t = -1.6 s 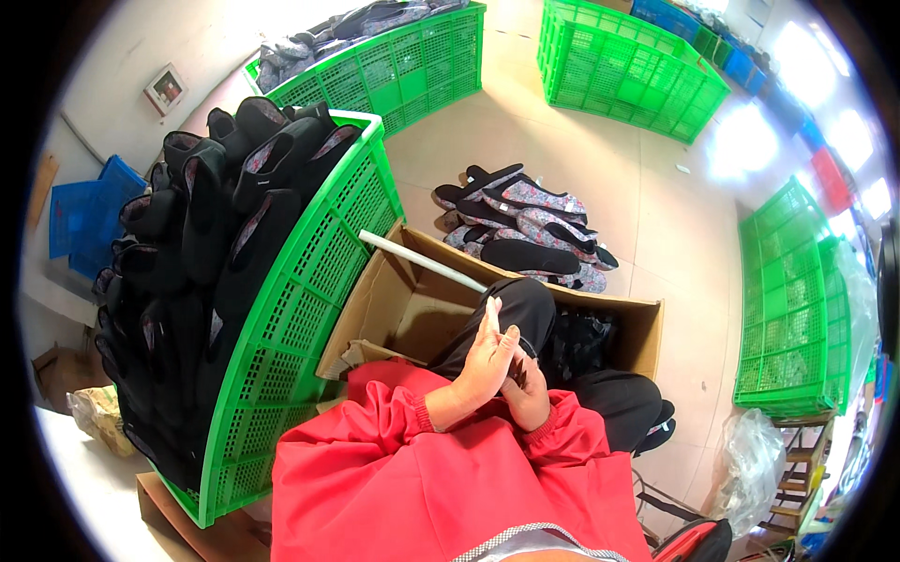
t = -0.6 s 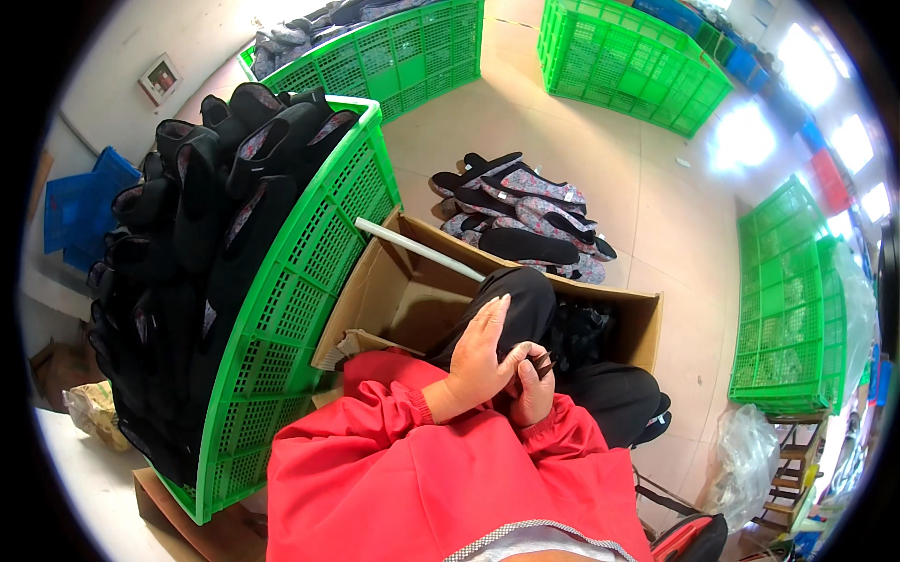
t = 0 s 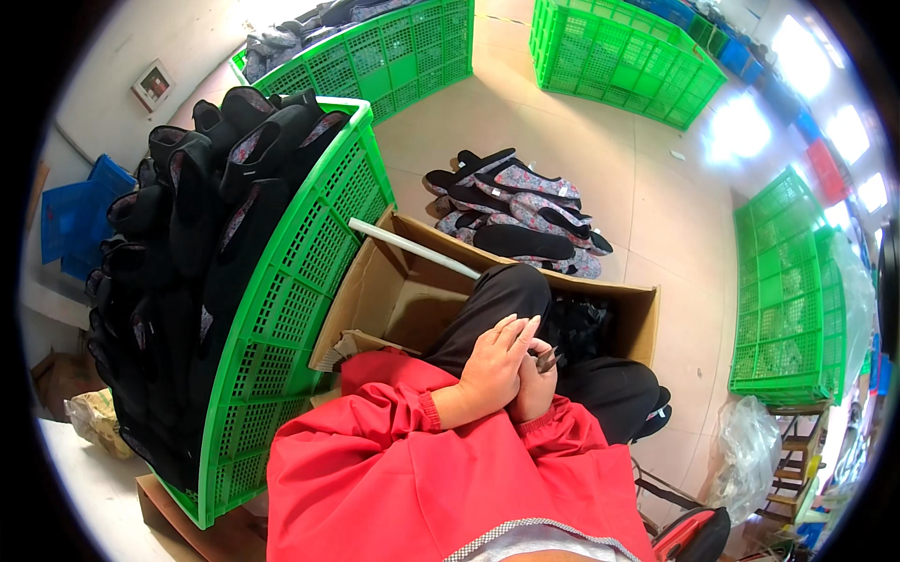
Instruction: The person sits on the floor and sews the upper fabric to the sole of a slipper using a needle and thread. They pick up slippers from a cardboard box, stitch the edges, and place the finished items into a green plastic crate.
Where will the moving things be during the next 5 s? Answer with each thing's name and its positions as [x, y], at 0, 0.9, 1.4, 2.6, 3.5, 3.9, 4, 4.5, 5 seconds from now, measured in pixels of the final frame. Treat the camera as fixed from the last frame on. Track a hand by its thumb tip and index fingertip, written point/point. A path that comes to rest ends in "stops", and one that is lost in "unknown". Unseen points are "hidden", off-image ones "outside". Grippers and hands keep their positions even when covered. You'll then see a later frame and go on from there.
small dark scissors: [544, 361] [542, 362] [541, 358] [509, 393] [518, 391] [515, 387] [511, 391] stops
left hand: [522, 360]/[535, 321] [521, 355]/[537, 319] [521, 358]/[537, 315] [497, 395]/[534, 365] [517, 400]/[546, 372] [511, 388]/[536, 363] [505, 388]/[528, 360] [496, 393]/[523, 355] [495, 387]/[520, 353]
right hand: [519, 351]/[522, 346] [521, 349]/[517, 358] [521, 351]/[519, 362] [489, 405]/[476, 390] [500, 401]/[487, 391] [501, 394]/[487, 391] [494, 398]/[483, 396] stops

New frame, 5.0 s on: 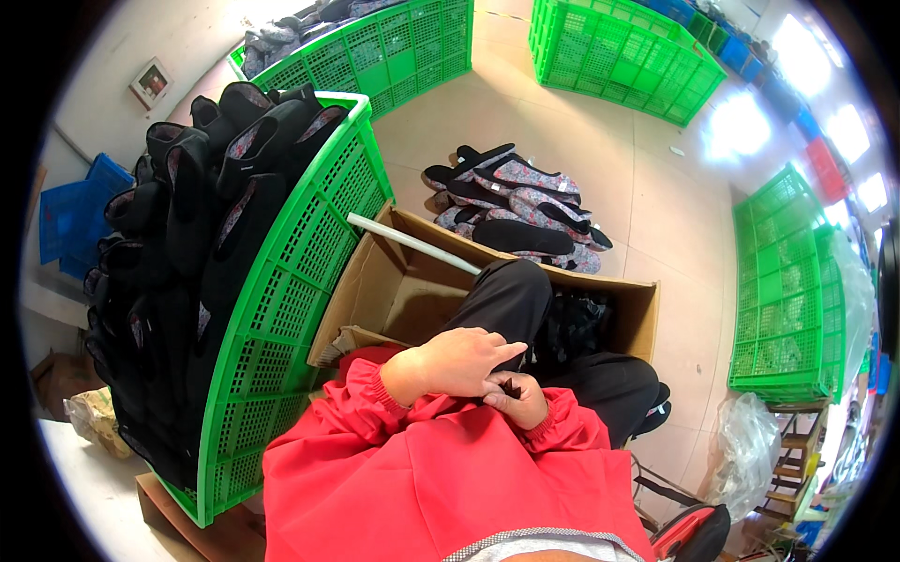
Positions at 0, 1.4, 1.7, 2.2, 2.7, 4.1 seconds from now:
left hand: [495, 383]/[520, 349] [490, 344]/[508, 277] [462, 330]/[475, 266] [494, 318]/[424, 232] [498, 323]/[470, 329] [439, 308]/[443, 300]
right hand: [488, 397]/[479, 389] [522, 373]/[510, 367] stops

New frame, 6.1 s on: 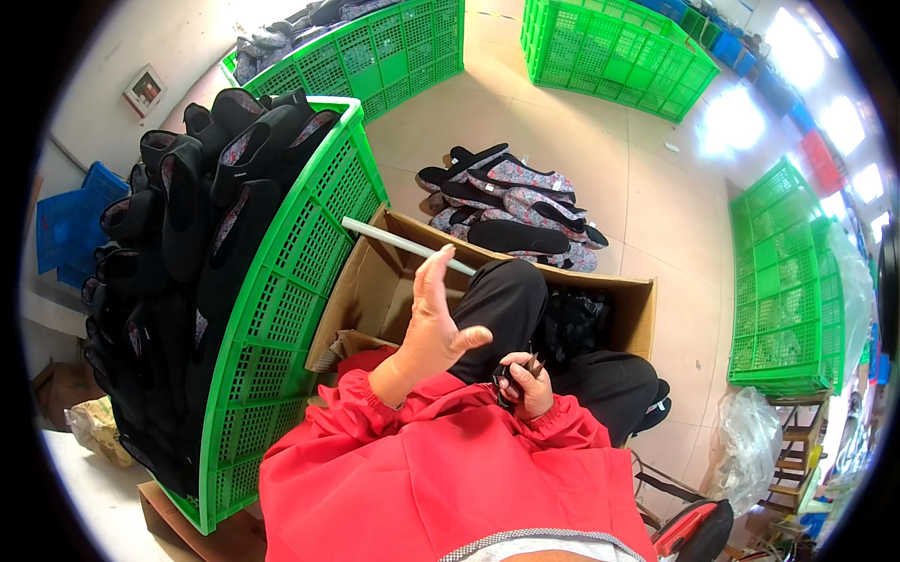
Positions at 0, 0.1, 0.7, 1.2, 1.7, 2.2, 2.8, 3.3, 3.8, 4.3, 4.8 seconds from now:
black-soled floral slipper: [517, 239] [517, 239] [517, 239] [517, 239] [521, 240] [522, 232] [508, 305] [490, 355] [490, 360] [507, 361] [509, 368]
small dark scissors: hidden hidden [520, 373] [523, 371] [534, 368] [538, 366] [576, 362] [561, 369] [568, 364] [552, 363] [554, 372]
left hand: [495, 333]/[451, 251] [501, 343]/[472, 260] [474, 293]/[448, 319] [515, 260]/[508, 258] [516, 257]/[525, 222] [516, 244]/[531, 211] [493, 323]/[507, 279] [495, 374]/[503, 343] [497, 343]/[493, 341] [559, 322]/[570, 311] [568, 335]/[565, 326]

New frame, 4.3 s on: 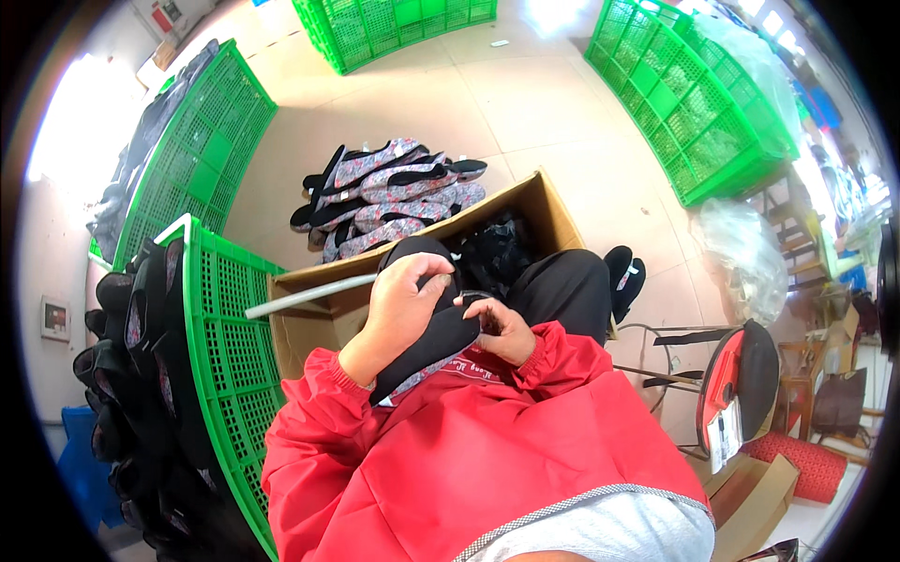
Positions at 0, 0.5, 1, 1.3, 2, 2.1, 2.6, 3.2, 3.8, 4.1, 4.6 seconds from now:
left hand: [444, 282]/[446, 266] [465, 285]/[457, 280] [469, 312]/[478, 281] [482, 348]/[489, 320] [479, 361]/[485, 335] [480, 361]/[485, 335] [476, 362]/[481, 332] [466, 366]/[470, 334] unknown

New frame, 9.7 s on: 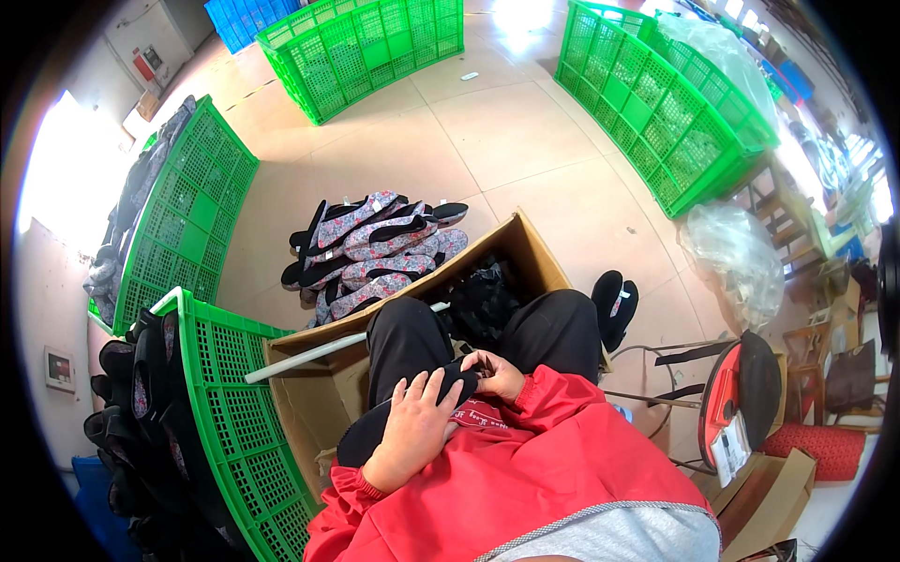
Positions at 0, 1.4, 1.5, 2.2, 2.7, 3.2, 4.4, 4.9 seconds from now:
right hand: [469, 386]/[465, 368] [469, 386]/[466, 367] [469, 386]/[466, 367] [469, 385]/[465, 368] [469, 385]/[466, 367] [469, 386]/[465, 367] [468, 378]/[461, 357] [455, 366]/[452, 364]

